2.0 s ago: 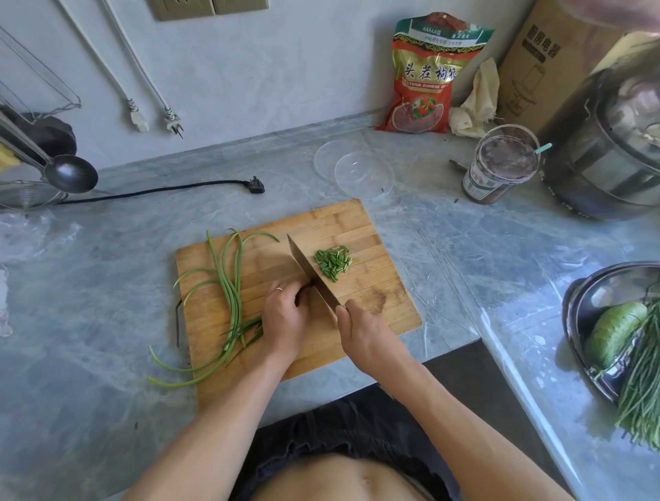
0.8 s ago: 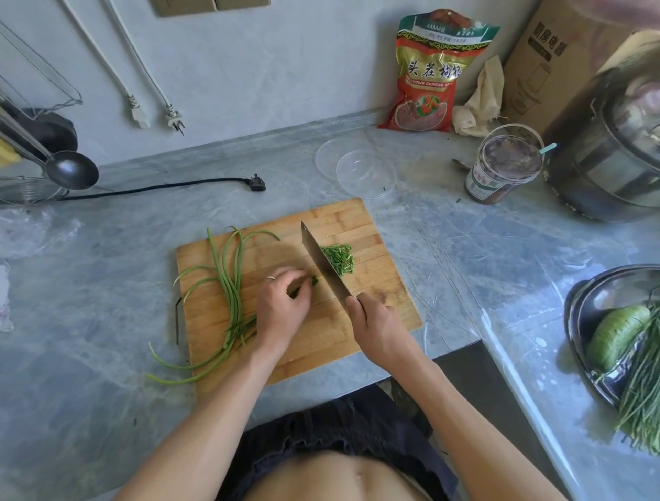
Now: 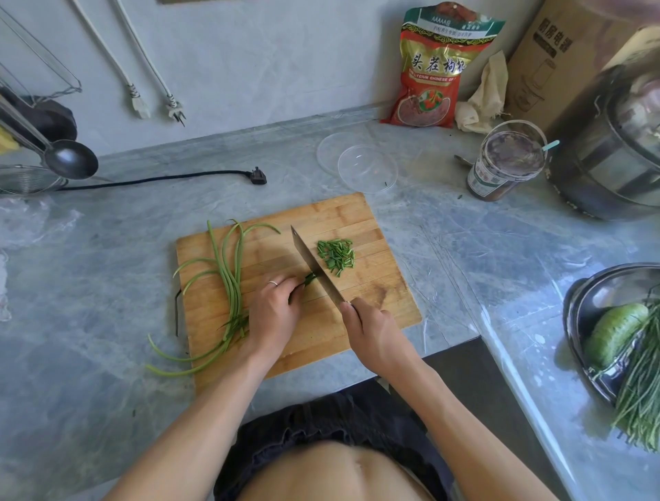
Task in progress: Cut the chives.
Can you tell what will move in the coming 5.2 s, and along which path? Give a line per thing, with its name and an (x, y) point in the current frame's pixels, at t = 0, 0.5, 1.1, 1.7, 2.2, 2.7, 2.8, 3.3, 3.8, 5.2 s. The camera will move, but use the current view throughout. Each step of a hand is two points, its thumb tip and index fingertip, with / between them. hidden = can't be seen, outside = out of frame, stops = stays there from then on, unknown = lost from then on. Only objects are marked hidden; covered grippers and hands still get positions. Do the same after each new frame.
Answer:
steel cleaver: (321, 274) (316, 273) (311, 279) (309, 276) (326, 262) (319, 276) (318, 276) (311, 274) (317, 268) (331, 255)
right hand: (343, 303)/(357, 329) (337, 304)/(352, 329) (330, 306)/(340, 325) (327, 300)/(338, 320) (350, 290)/(361, 314) (338, 304)/(350, 329) (337, 305)/(347, 330) (326, 300)/(337, 318) (334, 296)/(342, 318) (351, 284)/(358, 310)

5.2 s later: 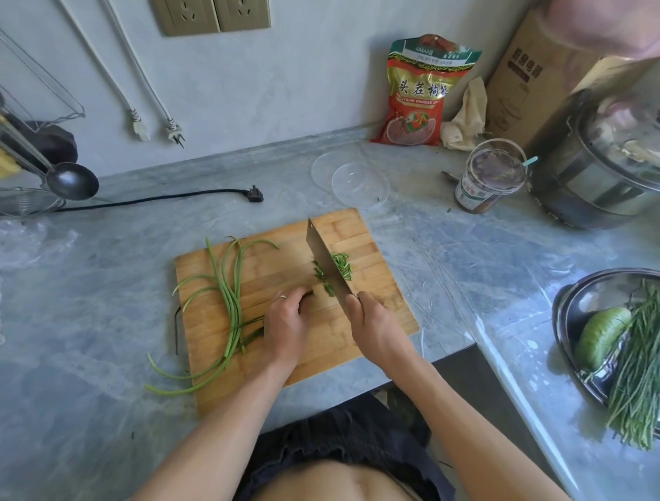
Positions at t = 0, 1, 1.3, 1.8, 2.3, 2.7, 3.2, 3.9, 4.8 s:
steel cleaver: (330, 269) (314, 292) (313, 294) (311, 294) (310, 287) (323, 277) (316, 290) (312, 289) (313, 268)
left hand: (307, 297)/(311, 293) (297, 311)/(310, 294) (299, 312)/(309, 296) (298, 308)/(307, 299) (300, 303)/(300, 308) (297, 307)/(305, 296) (301, 301)/(310, 295) (298, 304)/(307, 300) (300, 302)/(308, 301)
right hand: (350, 296)/(358, 321) (334, 319)/(347, 343) (330, 320)/(343, 341) (330, 323)/(342, 338) (327, 312)/(336, 332) (344, 303)/(352, 328) (339, 317)/(353, 340) (330, 317)/(342, 333) (330, 291)/(338, 312)

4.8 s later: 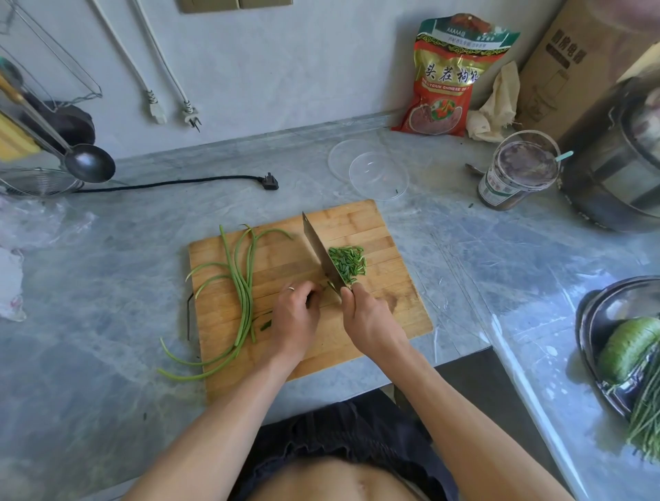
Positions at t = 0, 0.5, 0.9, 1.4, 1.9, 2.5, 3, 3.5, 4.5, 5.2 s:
steel cleaver: (327, 261) (325, 268) (324, 261) (319, 266) (294, 244) (318, 264) (332, 255) (345, 251) (319, 282) (323, 285)
left hand: (312, 295)/(320, 294) (313, 294)/(321, 290) (311, 296)/(317, 293) (309, 298)/(314, 293) (304, 300)/(309, 301) (309, 297)/(313, 293) (309, 297)/(313, 292) (310, 298)/(312, 291) (305, 298)/(306, 297) (307, 295)/(313, 288)
right hand: (344, 286)/(351, 308) (347, 299)/(358, 320) (348, 282)/(357, 304) (344, 292)/(356, 313) (313, 269)/(315, 279) (343, 285)/(352, 307) (356, 274)/(365, 299) (372, 272)/(378, 298) (344, 308)/(359, 330) (347, 310)/(357, 333)

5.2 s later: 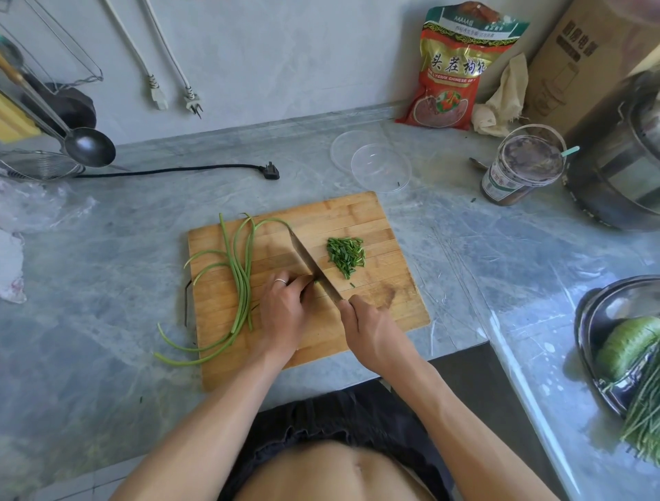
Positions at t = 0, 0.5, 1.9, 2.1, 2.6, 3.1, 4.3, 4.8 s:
steel cleaver: (320, 274) (314, 269) (307, 266) (300, 249) (309, 230) (308, 226) (297, 253) (324, 243)
left hand: (305, 285)/(311, 278) (306, 287)/(312, 284) (307, 285)/(312, 289) (306, 286)/(313, 287) (306, 287)/(313, 282) (302, 286)/(307, 282) (297, 291)/(301, 286) (297, 292)/(299, 287)
right hand: (343, 300)/(353, 323) (333, 293)/(343, 312) (327, 288)/(338, 304) (342, 274)/(324, 295) (332, 260)/(333, 281) (333, 252)/(332, 274) (316, 273)/(319, 290) (343, 265)/(346, 290)

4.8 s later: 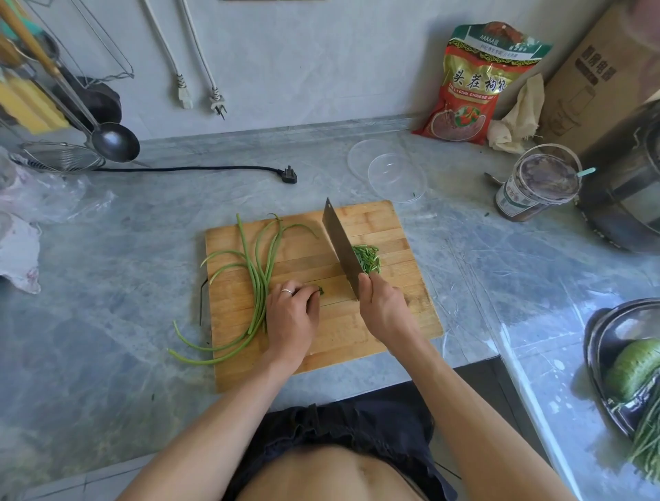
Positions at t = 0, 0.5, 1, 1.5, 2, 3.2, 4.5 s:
steel cleaver: (344, 250) (340, 275) (338, 281) (335, 281) (336, 284) (340, 297) (337, 294)
small bunch of dark green chives: (297, 303) (299, 302) (300, 304) (307, 299) stops
right hand: (363, 273)/(364, 297) (363, 297)/(368, 324) (365, 308)/(370, 328) (358, 311)/(370, 335) (358, 312)/(370, 336) (361, 325)/(372, 347) (354, 324)/(365, 343)

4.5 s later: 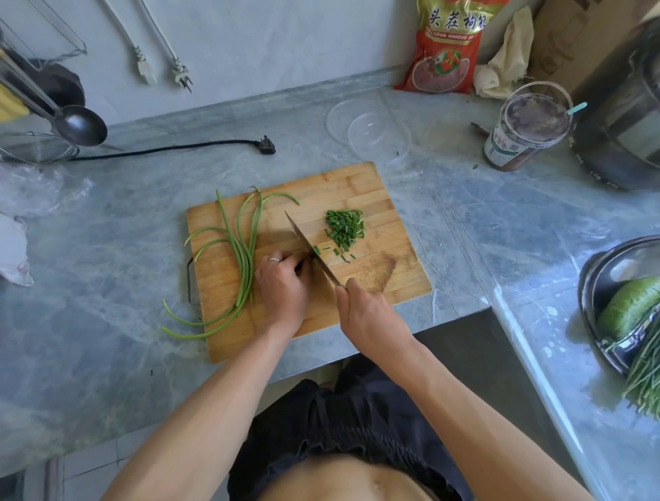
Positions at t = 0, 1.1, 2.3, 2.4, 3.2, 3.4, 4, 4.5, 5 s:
steel cleaver: (317, 257) (319, 254) (332, 260) (331, 262) (306, 236) (308, 244) (316, 228) (315, 225) (307, 223)
right hand: (335, 285)/(349, 303) (342, 279)/(352, 298) (355, 289)/(364, 312) (355, 290)/(362, 311) (328, 265)/(337, 282) (330, 274)/(337, 286) (335, 246)/(335, 266) (338, 252)/(340, 277) (329, 248)/(329, 271)

